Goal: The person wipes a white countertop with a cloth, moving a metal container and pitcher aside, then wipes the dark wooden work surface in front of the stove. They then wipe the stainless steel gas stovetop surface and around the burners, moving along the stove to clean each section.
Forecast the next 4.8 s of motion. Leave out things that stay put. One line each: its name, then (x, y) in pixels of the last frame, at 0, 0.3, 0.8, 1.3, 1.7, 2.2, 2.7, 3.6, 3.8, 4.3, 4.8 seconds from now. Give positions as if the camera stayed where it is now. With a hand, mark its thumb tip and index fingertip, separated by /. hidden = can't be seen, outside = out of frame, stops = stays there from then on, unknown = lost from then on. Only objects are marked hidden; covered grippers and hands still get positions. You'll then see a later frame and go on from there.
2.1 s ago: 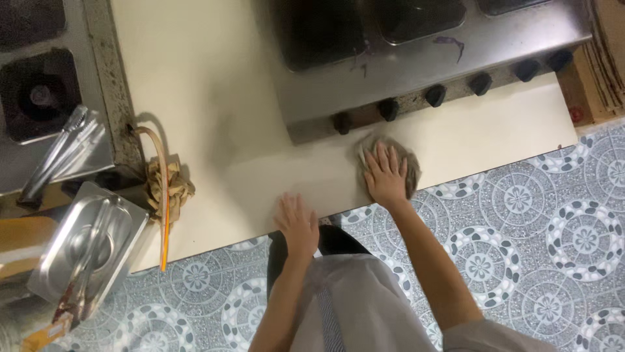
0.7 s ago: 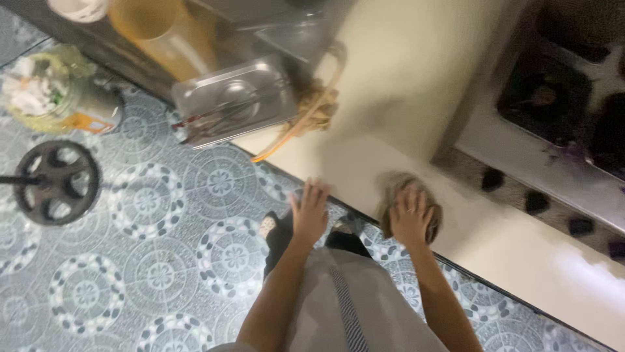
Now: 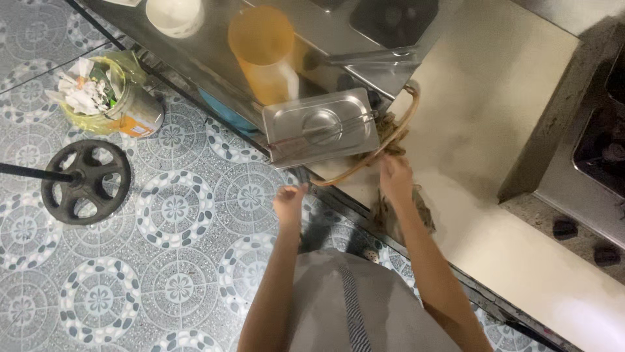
lidded steel container with tongs on top: (320, 127) (320, 126) (311, 138) (343, 165) (436, 196) (474, 186) (501, 158) (502, 140) stops
orange plastic pitcher: (266, 54) (266, 54) (266, 54) (266, 54) (266, 54) (266, 54) (266, 54) (266, 54) (266, 54) (253, 50) (385, 13)
left hand: (306, 182)/(301, 186) (320, 159)/(318, 160) (297, 159)/(297, 156) (315, 192)/(309, 184) (384, 196)/(381, 185) (420, 172)/(420, 163) (458, 141)/(454, 134) (389, 148)/(384, 159) (324, 143)/(325, 146) (261, 128)/(277, 127) (362, 128)/(366, 124)
right hand: (381, 159)/(384, 150) (370, 137)/(373, 140) (352, 156)/(356, 158) (380, 196)/(379, 196) (436, 236)/(427, 240) (433, 233)/(419, 237) (428, 203)/(411, 204) (408, 180)/(392, 192) (349, 154)/(345, 144) (268, 90)/(281, 88) (396, 93)/(385, 89)

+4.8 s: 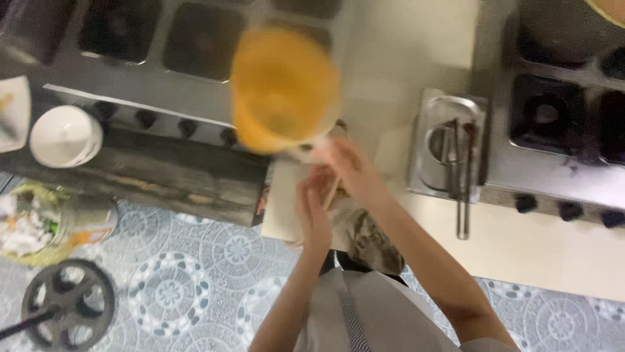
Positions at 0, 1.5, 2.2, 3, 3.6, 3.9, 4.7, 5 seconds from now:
grey-brown wiping cloth: (371, 242) (371, 242) (361, 245) (312, 188) (321, 214) (340, 217) (328, 205) (293, 214)
orange plastic pitcher: (283, 90) (456, 53) (456, 53) (456, 53) hidden hidden hidden hidden
crumpled tan rag: (331, 180) (331, 180) (331, 180) (331, 180) (331, 180) (363, 193) (371, 189) (371, 189)
left hand: (311, 190)/(314, 178) (402, 158)/(398, 155) (311, 231)/(316, 233) (243, 220)/(252, 225) (254, 211)/(260, 217) (236, 220)/(242, 224) (257, 215)/(262, 213) (259, 217)/(263, 215)
right hand: (328, 151)/(317, 146) (495, 107)/(482, 100) (369, 249)/(374, 235) (300, 181)/(318, 165) (313, 208)/(335, 198) (339, 198)/(363, 198) (316, 200)/(333, 189) (286, 222)/(286, 206)

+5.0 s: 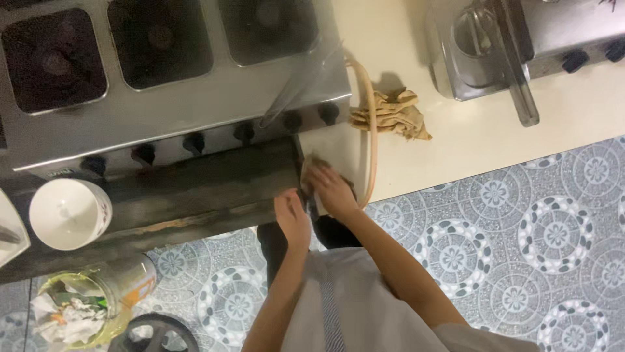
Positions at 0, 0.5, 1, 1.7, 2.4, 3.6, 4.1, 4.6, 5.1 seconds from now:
grey-brown wiping cloth: (322, 179) (408, 176) (408, 134) (419, 141) (411, 145) (390, 182) (335, 156) (322, 183) (281, 172)
crumpled tan rag: (393, 113) (393, 113) (389, 108) (378, 110) stops
left hand: (293, 196)/(295, 193) (358, 202)/(352, 188) (360, 217)/(368, 191) (357, 207)/(367, 192) (356, 206)/(366, 190) (350, 219)/(364, 196) (302, 211)/(280, 193) (288, 220)/(273, 203) (251, 229)/(232, 214)
right hand: (319, 190)/(311, 175) (393, 190)/(400, 171) (387, 136)/(398, 112) (398, 143)/(414, 120) (394, 156)/(403, 128) (388, 179)/(386, 169) (318, 155)/(326, 130) (318, 190)/(309, 181) (273, 187)/(272, 162)

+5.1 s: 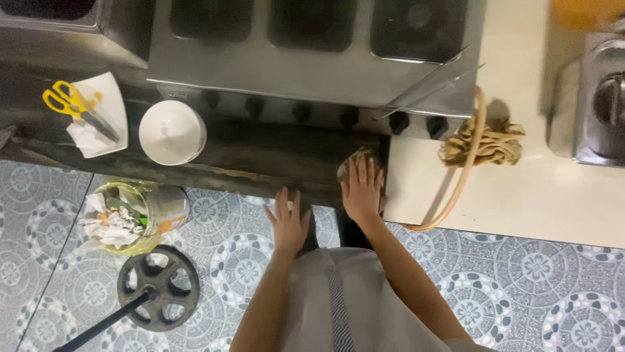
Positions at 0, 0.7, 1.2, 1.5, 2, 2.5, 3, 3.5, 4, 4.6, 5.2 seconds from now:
grey-brown wiping cloth: (359, 171) (370, 185) (319, 161) (328, 187) (317, 161) (360, 183) (299, 165) (339, 158) (297, 180) (284, 149) (340, 163)
left hand: (308, 212)/(297, 192) (275, 190)/(260, 169) (274, 194)/(257, 170) (274, 193)/(259, 169) (276, 192)/(264, 169) (275, 189)/(264, 168) (275, 190)/(265, 168) (276, 188)/(266, 166) (271, 185)/(258, 162) (261, 180)/(251, 156) (266, 183)/(253, 157)
right hand: (344, 182)/(353, 158) (356, 188)/(371, 168) (303, 156)/(312, 137) (319, 196)/(328, 180) (301, 154)/(312, 134) (342, 179)/(352, 159) (282, 173)/(287, 152) (323, 149)/(337, 133) (284, 192)/(280, 174) (268, 153)/(270, 133) (322, 163)/(332, 141)

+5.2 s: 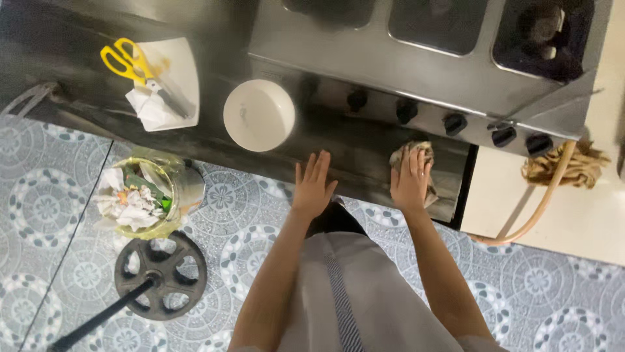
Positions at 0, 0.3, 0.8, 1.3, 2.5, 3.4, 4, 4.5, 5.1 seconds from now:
grey-brown wiping cloth: (413, 169) (354, 145) (383, 162) (324, 142) (304, 163) (325, 179) (317, 141) (336, 179) (289, 131)
round white bowl: (259, 115) (259, 115) (259, 115) (260, 112) (222, 71) (214, 65) stops
left hand: (336, 181)/(327, 153) (333, 198)/(324, 173) (324, 205)/(319, 180) (272, 156)/(259, 150) (221, 106)/(225, 102) (247, 162)/(244, 152) (246, 183)/(232, 156) (256, 183)/(242, 154) (250, 188)/(242, 155)
right hand: (394, 167)/(406, 146) (339, 153)/(345, 133) (367, 169)/(373, 146) (309, 153)/(312, 128) (290, 164)/(300, 144) (310, 182)/(321, 162) (299, 136)/(317, 118) (321, 176)/(334, 161) (268, 126)/(279, 107)

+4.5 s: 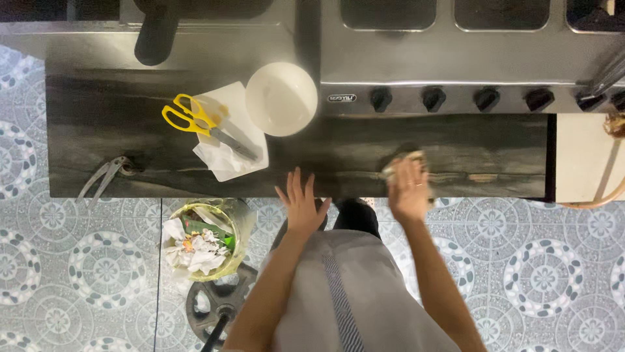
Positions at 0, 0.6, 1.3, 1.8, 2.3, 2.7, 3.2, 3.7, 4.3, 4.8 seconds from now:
grey-brown wiping cloth: (407, 176) (350, 140) (408, 150) (341, 172) (396, 144) (337, 160) (347, 130) (315, 169) (275, 185) (220, 184)
left hand: (329, 200)/(310, 175) (325, 206)/(310, 176) (319, 202)/(307, 178) (318, 203)/(308, 179) (319, 202)/(310, 178) (321, 197)/(310, 173) (324, 201)/(309, 179) (312, 208)/(302, 191) (251, 203)/(238, 196) (184, 195)/(167, 193)
right hand: (390, 177)/(400, 159) (327, 141)/(334, 119) (387, 153)/(399, 128) (326, 185)/(317, 163) (377, 139)/(385, 116) (324, 176)/(316, 153) (327, 138)/(324, 113) (305, 184)/(290, 166) (269, 204)/(251, 186) (215, 203)/(198, 182)

